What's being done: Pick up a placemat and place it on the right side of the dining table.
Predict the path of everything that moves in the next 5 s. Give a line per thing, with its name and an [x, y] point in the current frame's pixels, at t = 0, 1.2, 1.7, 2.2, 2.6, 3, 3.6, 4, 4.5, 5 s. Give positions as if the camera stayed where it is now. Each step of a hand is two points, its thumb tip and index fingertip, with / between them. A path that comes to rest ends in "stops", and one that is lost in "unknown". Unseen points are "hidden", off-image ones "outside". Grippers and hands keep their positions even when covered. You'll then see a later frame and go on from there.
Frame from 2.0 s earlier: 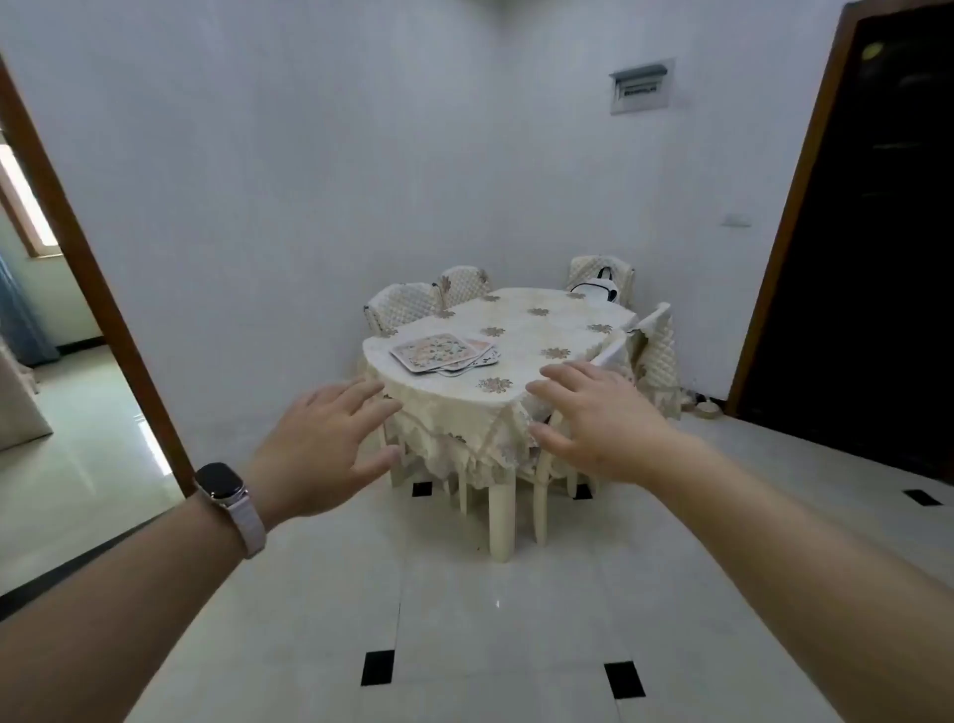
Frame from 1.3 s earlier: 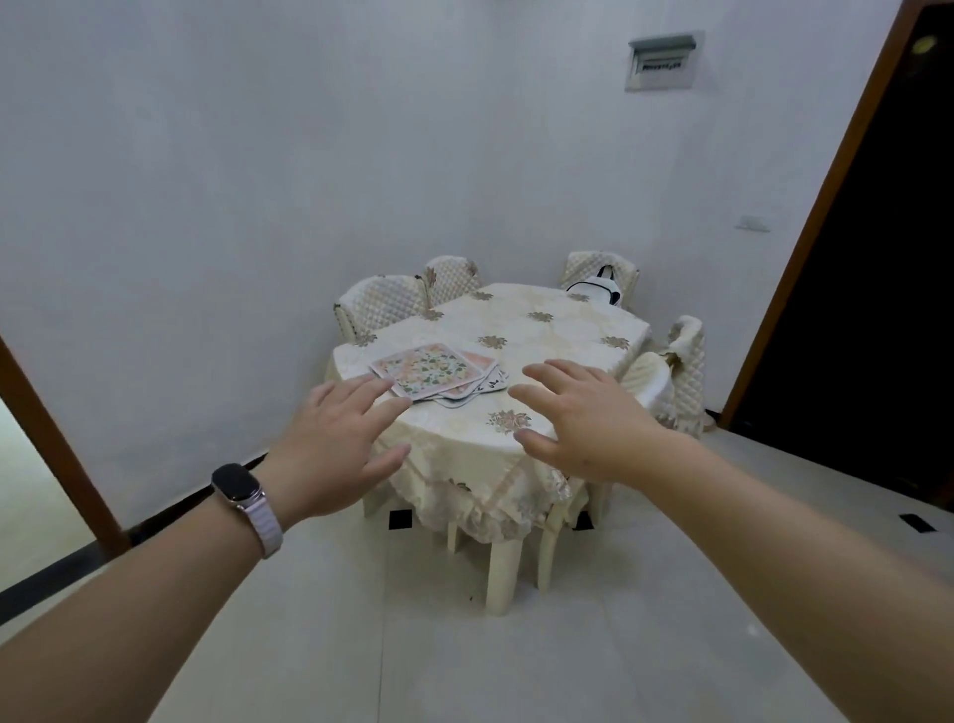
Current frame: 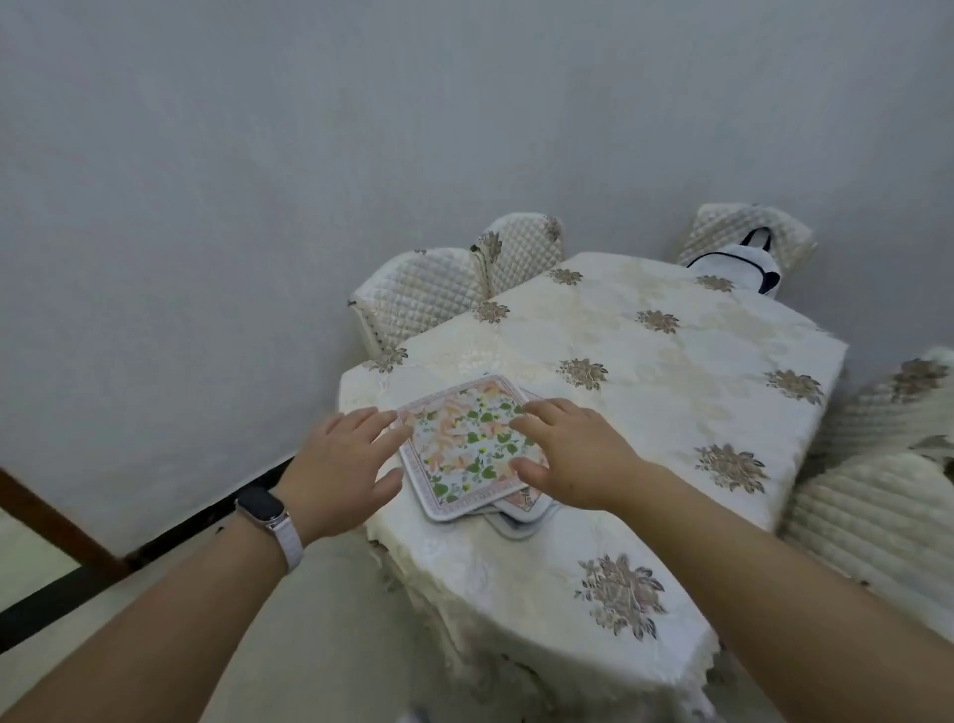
peach floral placemat with green leaves: [470, 443] [470, 435] [473, 439] [468, 430] [460, 419] [515, 447] [792, 596] outside outside outside
left hand: [394, 476]/[397, 444] [413, 451]/[408, 457] [417, 458]/[413, 451] [418, 438]/[416, 428] [412, 424]/[410, 412] [450, 449]/[460, 426] [678, 560]/[693, 540] outside outside outside
right hand: [515, 454]/[510, 415] [525, 425]/[537, 418] [532, 424]/[534, 425] [537, 432]/[530, 425] [535, 429]/[529, 417] [594, 481]/[591, 467] outside outside outside outside

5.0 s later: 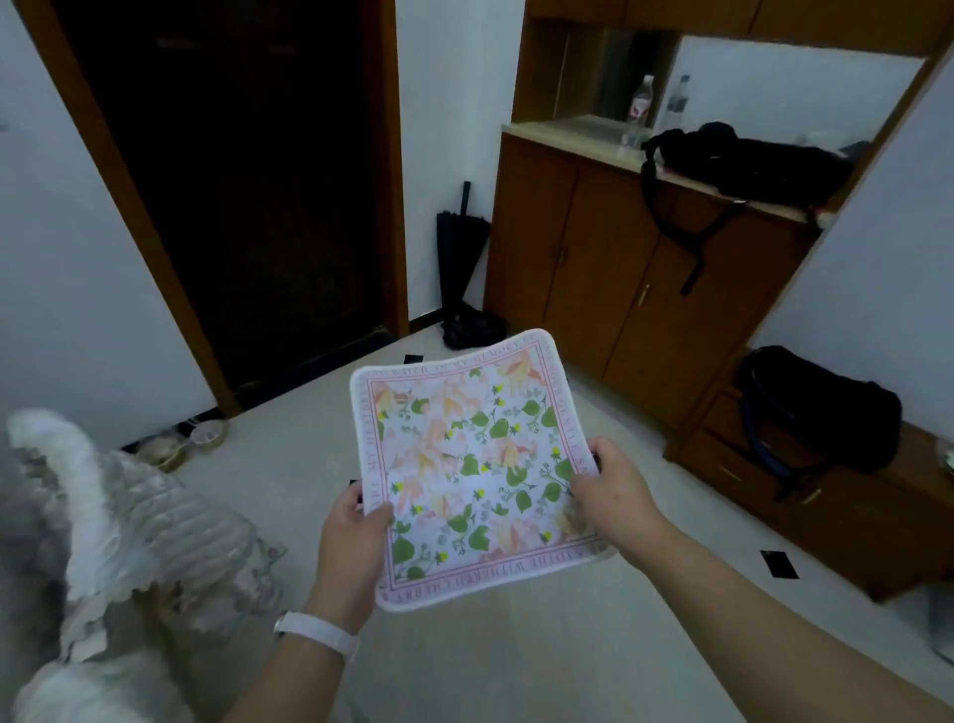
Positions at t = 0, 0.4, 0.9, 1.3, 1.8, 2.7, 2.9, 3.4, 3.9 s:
peach floral placemat with green leaves: [474, 467] [386, 398] [335, 305] [293, 273] [222, 267] outside outside outside outside
left hand: [393, 509]/[398, 486] [311, 438]/[312, 419] [275, 338]/[272, 325] [233, 306]/[233, 294] [168, 305]/[163, 296] outside outside outside outside
right hand: [586, 480]/[568, 460] [478, 393]/[465, 382] [406, 294]/[396, 286] [360, 263]/[352, 258] [288, 251]/[277, 246] [44, 245]/[26, 238] [3, 237]/outside outside outside

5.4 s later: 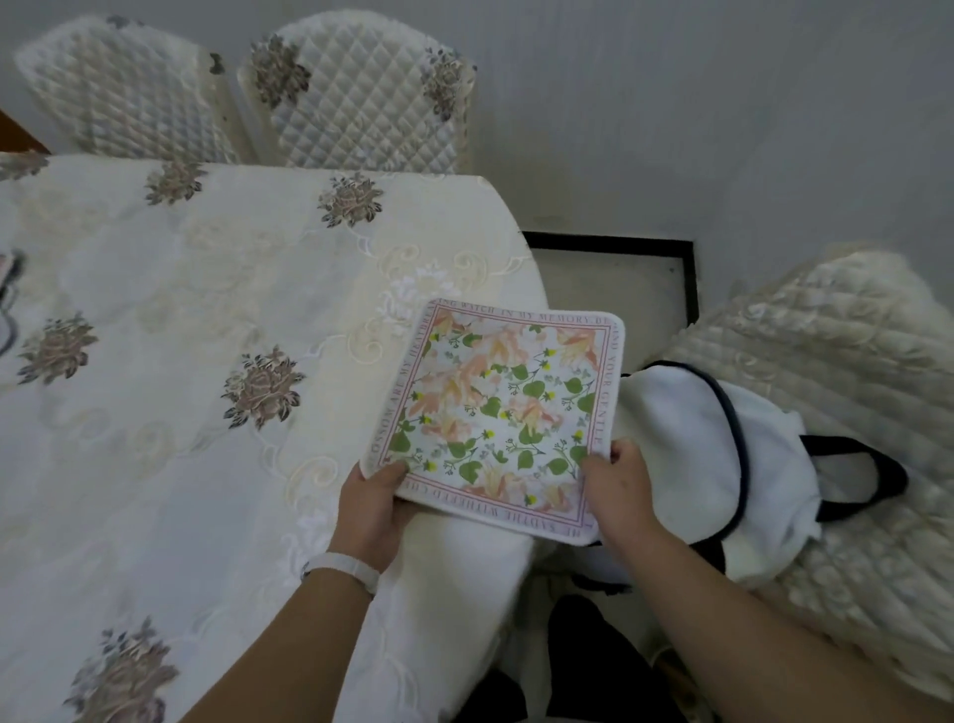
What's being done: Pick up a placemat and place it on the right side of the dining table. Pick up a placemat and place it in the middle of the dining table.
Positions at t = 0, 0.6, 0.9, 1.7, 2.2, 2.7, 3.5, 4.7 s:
peach floral placemat with green leaves: [501, 413] [467, 431] [458, 434] [476, 408] [458, 409] [456, 407] [457, 378] hidden
left hand: [407, 469]/[405, 450] [458, 529]/[450, 496] [429, 530]/[420, 494] [375, 452]/[379, 436] [357, 451]/[347, 441] [346, 460]/[335, 447] [155, 681]/[122, 637] unknown
right hand: [594, 458]/[594, 455] [501, 504]/[510, 490] [575, 450]/[571, 441] [574, 483]/[580, 481] [560, 493]/[566, 488] [563, 484]/[568, 488] [281, 533]/[260, 492] unknown

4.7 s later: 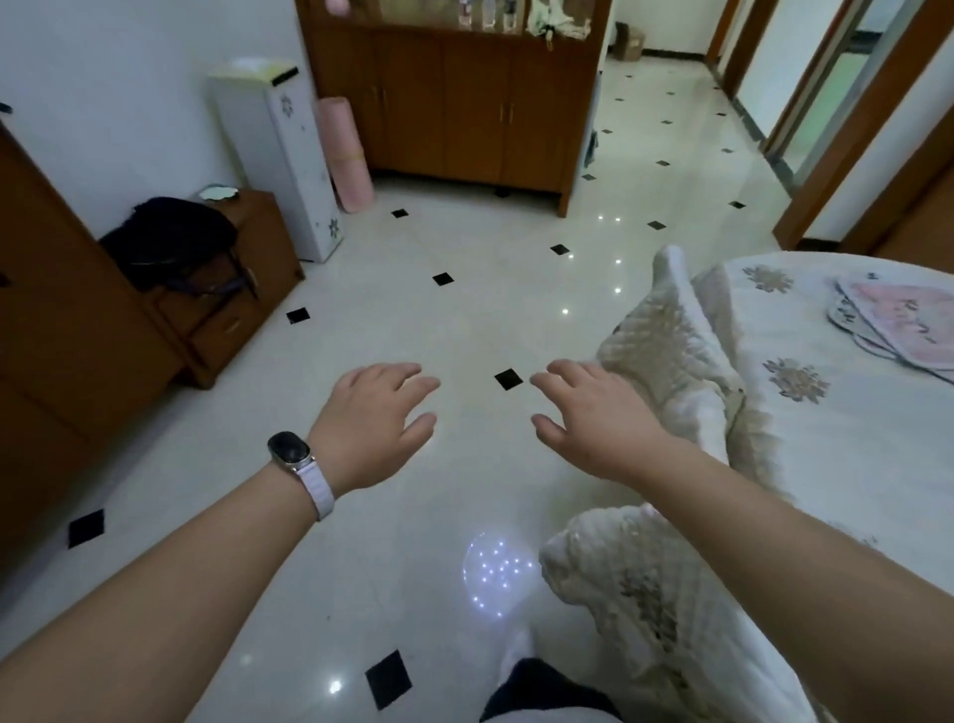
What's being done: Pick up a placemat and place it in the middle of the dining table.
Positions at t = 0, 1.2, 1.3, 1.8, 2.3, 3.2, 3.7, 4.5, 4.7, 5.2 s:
left hand: [427, 415]/[430, 388] [394, 177]/[397, 181] [396, 164]/[400, 169] [469, 135]/[476, 141] [564, 115]/[569, 119] [713, 114]/[719, 123] [794, 126]/[803, 136] [919, 191]/[933, 209] [932, 208]/[942, 228] outside
right hand: [538, 416]/[537, 380] [471, 187]/[478, 182] [469, 171]/[478, 172] [518, 147]/[531, 146] [598, 135]/[606, 138] [739, 131]/[751, 137] [819, 143]/[832, 150] [902, 221]/[918, 234] [899, 240]/[909, 255] [892, 280]/[887, 298]

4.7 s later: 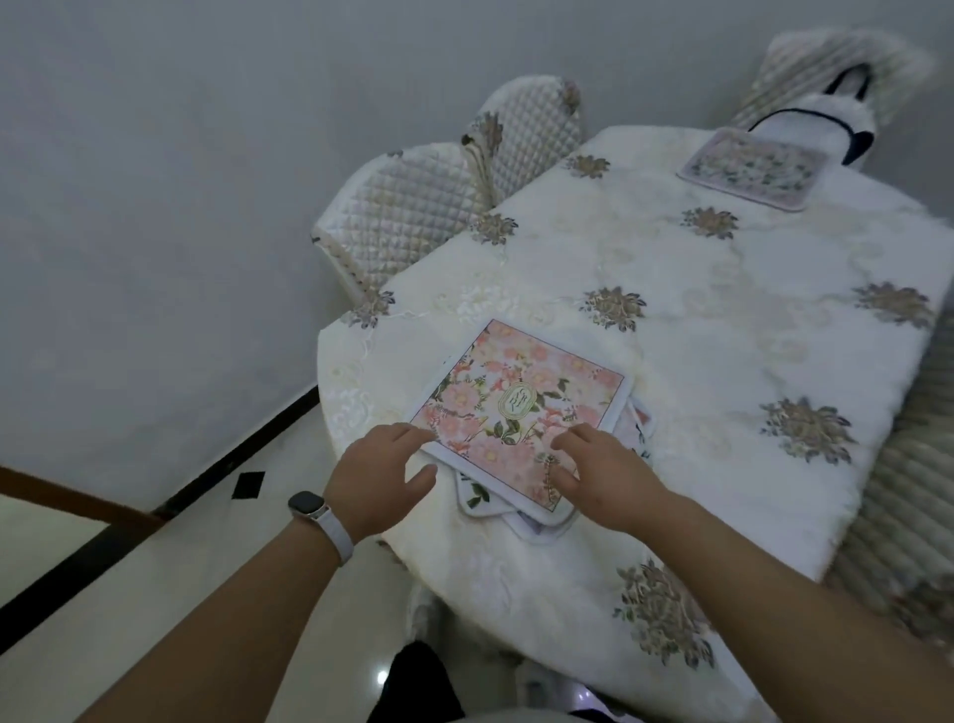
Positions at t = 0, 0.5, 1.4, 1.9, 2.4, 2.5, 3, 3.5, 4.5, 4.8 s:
pink floral placemat with oval emblem: [519, 405] [510, 399] [507, 398] [520, 387] [597, 429] [634, 460] outside outside outside outside
left hand: [432, 467]/[430, 444] [414, 407]/[417, 390] [443, 361]/[450, 358] [453, 345]/[460, 343] [516, 370]/[523, 363] [545, 393]/[553, 385] [813, 689]/[825, 678] outside outside outside
right hand: [555, 463]/[552, 440] [558, 448]/[574, 440] [570, 445]/[572, 441] [587, 442]/[588, 435] [690, 512]/[690, 497] [732, 562]/[740, 544] outside unknown

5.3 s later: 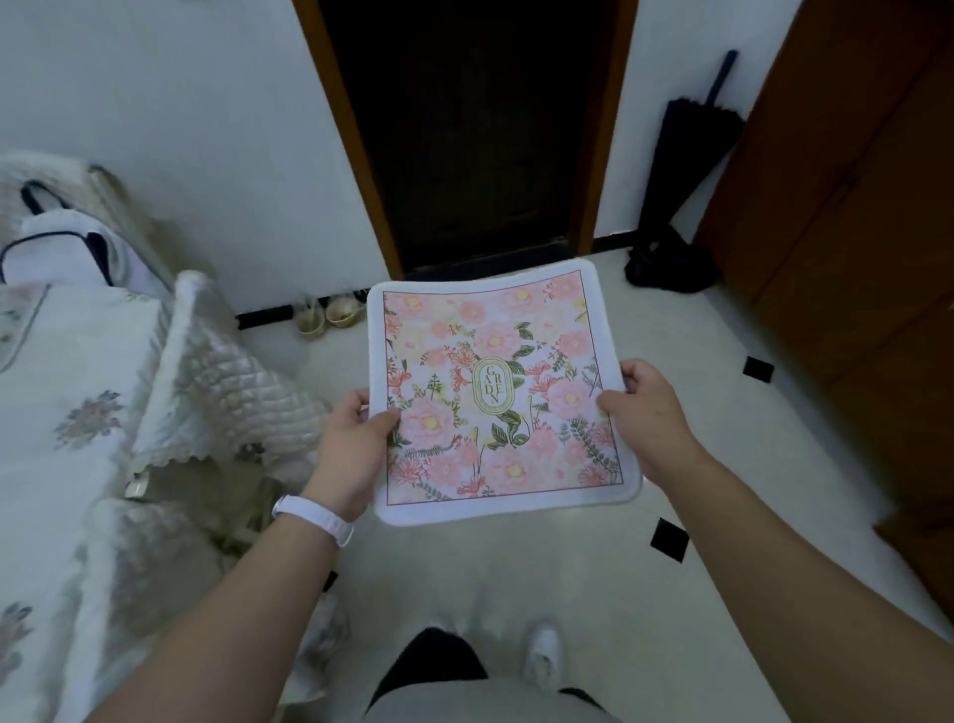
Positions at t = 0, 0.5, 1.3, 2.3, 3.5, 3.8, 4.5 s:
pink floral placemat with oval emblem: [496, 389] [391, 307] [214, 210] [39, 278] [43, 407] stops
left hand: [394, 412]/[394, 402] [306, 349]/[303, 339] [139, 254]/[133, 245] outside [18, 473]/[19, 476] [20, 478]/[21, 483] [112, 433]/[62, 477]
right hand: [603, 399]/[600, 381] [486, 297]/[479, 280] [297, 187]/[287, 174] [93, 236]/[70, 226] [70, 351]/[60, 352] [80, 355]/[72, 358] [148, 360]/[111, 355]

